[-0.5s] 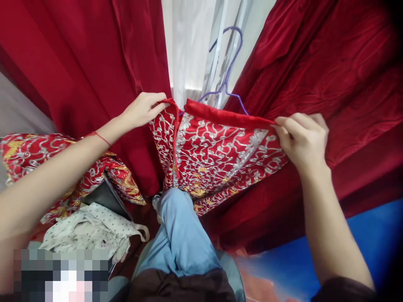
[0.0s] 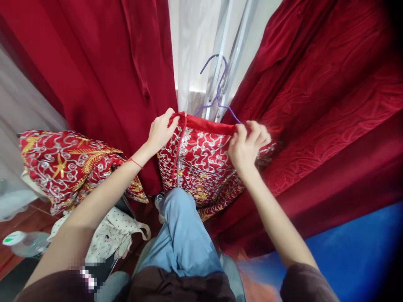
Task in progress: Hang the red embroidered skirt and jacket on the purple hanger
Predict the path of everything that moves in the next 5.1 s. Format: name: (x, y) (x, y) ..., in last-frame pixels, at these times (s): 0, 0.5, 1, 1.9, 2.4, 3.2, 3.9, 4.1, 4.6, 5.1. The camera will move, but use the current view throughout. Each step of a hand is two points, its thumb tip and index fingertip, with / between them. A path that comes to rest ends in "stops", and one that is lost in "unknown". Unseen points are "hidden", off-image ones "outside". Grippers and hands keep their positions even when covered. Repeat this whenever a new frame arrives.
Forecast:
red embroidered skirt: (208, 161) (218, 160) (217, 158) (222, 158) (221, 159) (217, 168) (212, 166) (211, 166) (210, 169) (221, 160)
left hand: (178, 117)/(176, 122) (186, 126)/(179, 118) (175, 146)/(162, 129) (173, 161)/(172, 155) (179, 163)/(179, 164) (178, 164)/(175, 169) (186, 140)/(184, 138) (183, 140)/(182, 136) (185, 134)/(181, 135) (174, 137)/(183, 146)
right hand: (236, 136)/(234, 127) (176, 151)/(182, 135) (180, 154)/(175, 143) (172, 158)/(174, 161) (181, 141)/(180, 145) (182, 115)/(184, 117) (186, 120)/(186, 124) (187, 120)/(187, 125) (188, 124)/(188, 125) (184, 166)/(182, 166)

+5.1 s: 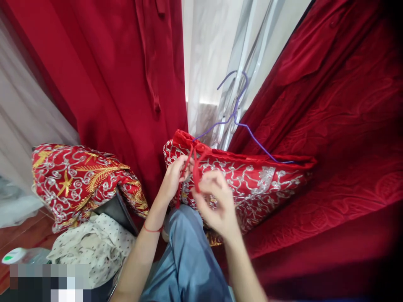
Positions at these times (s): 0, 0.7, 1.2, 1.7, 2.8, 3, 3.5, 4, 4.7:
left hand: (184, 155)/(193, 164) (185, 201)/(192, 196) (184, 204)/(190, 196) (182, 201)/(185, 201) (177, 197)/(181, 197) (176, 197)/(175, 197) (181, 201)/(178, 208) (178, 203)/(175, 212) (174, 193)/(175, 186)
right hand: (195, 191)/(193, 191) (188, 207)/(188, 196) (188, 206)/(189, 194) (194, 201)/(191, 199) (187, 215)/(179, 207) (186, 217)/(182, 208) (187, 194)/(188, 191) (183, 193)/(176, 187) (191, 198)/(187, 199)

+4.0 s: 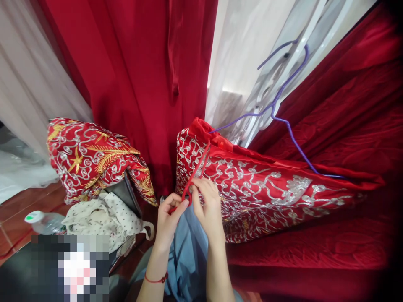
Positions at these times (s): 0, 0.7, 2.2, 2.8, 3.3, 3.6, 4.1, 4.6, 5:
red embroidered skirt: (257, 190) (259, 189) (259, 194) (256, 199) (248, 202) (253, 198) (246, 195) (246, 191) (238, 188)
left hand: (187, 199)/(182, 207) (184, 188)/(185, 180) (196, 132)/(196, 136) (196, 133)/(195, 129) (215, 179)/(209, 171) (209, 164)/(202, 164) (189, 138)/(187, 141) (182, 135)/(183, 131) (203, 134)/(199, 127)
right hand: (194, 189)/(187, 182) (202, 196)/(197, 196) (236, 148)/(228, 152) (220, 163)/(209, 159) (210, 165)/(202, 162) (209, 159)/(205, 158) (231, 149)/(228, 149) (251, 163)/(247, 161) (322, 183)/(324, 177)

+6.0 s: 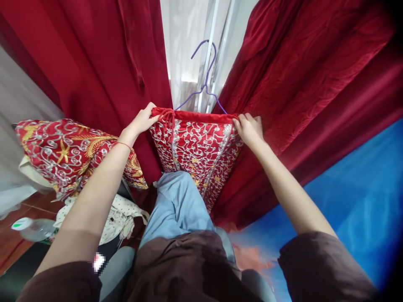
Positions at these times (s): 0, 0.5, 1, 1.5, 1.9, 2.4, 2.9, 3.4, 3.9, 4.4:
red embroidered skirt: (196, 151) (191, 151) (188, 160) (194, 158) (198, 159) (199, 153) (196, 143) stops
red and gold embroidered jacket: (69, 153) (69, 153) (69, 153) (69, 153) (69, 153) (69, 153) (69, 153) (84, 155) (184, 187) (183, 180)
left hand: (163, 117)/(158, 114) (162, 114)/(158, 109) (163, 116)/(157, 112) (163, 117)/(155, 114) (164, 114)/(156, 111) (162, 108)/(156, 107) (138, 140)/(132, 128) (109, 147)/(114, 133) (184, 158)/(187, 151) (152, 155)/(147, 157)
right hand: (234, 119)/(236, 121) (231, 125)/(234, 122) (231, 126)/(234, 124) (231, 126)/(231, 121) (238, 127)/(236, 122) (245, 120)/(246, 123) (213, 142)/(209, 134) (181, 157)/(178, 154) (187, 165)/(185, 164) (195, 158)/(196, 160)

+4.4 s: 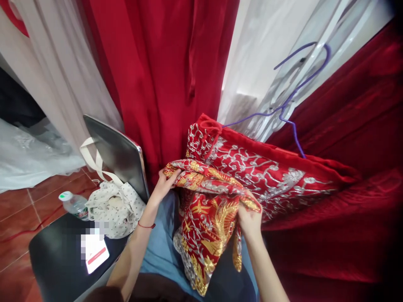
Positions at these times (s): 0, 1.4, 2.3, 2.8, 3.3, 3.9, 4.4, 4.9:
red embroidered skirt: (261, 172) (250, 192) (226, 193) stops
red and gold embroidered jacket: (208, 214) (179, 167) (175, 161) (243, 131) (231, 122) (185, 127) (187, 181) (201, 156)
purple hanger: (283, 109) (283, 109) (283, 109) (283, 109) (283, 109) (283, 109) (283, 109) (293, 90)
left hand: (180, 171)/(174, 169) (179, 115)/(177, 111) (220, 126)/(221, 130) (256, 132)/(246, 125) (193, 106)/(188, 101) (170, 108)/(170, 107) (261, 144)/(259, 118) (295, 118)/(295, 120)
right hand: (232, 195)/(232, 196) (199, 132)/(204, 136) (296, 121)/(291, 130) (264, 143)/(267, 150) (272, 138)/(273, 144) (286, 132)/(289, 141) (299, 121)/(282, 139) (290, 122)/(283, 144)

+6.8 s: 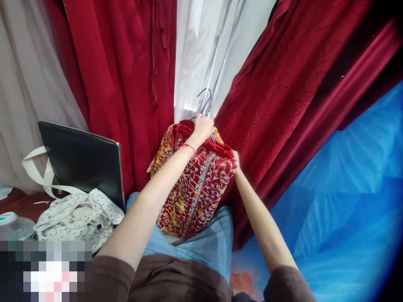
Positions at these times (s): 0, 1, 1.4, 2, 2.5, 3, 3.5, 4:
red and gold embroidered jacket: (169, 147) (221, 152) (217, 168) (207, 173) (218, 166) (219, 168) (189, 162) (187, 159)
left hand: (215, 127)/(209, 127) (211, 133)/(211, 131) (212, 128)/(209, 126) (206, 131)/(210, 121) (174, 115)/(168, 120) unknown

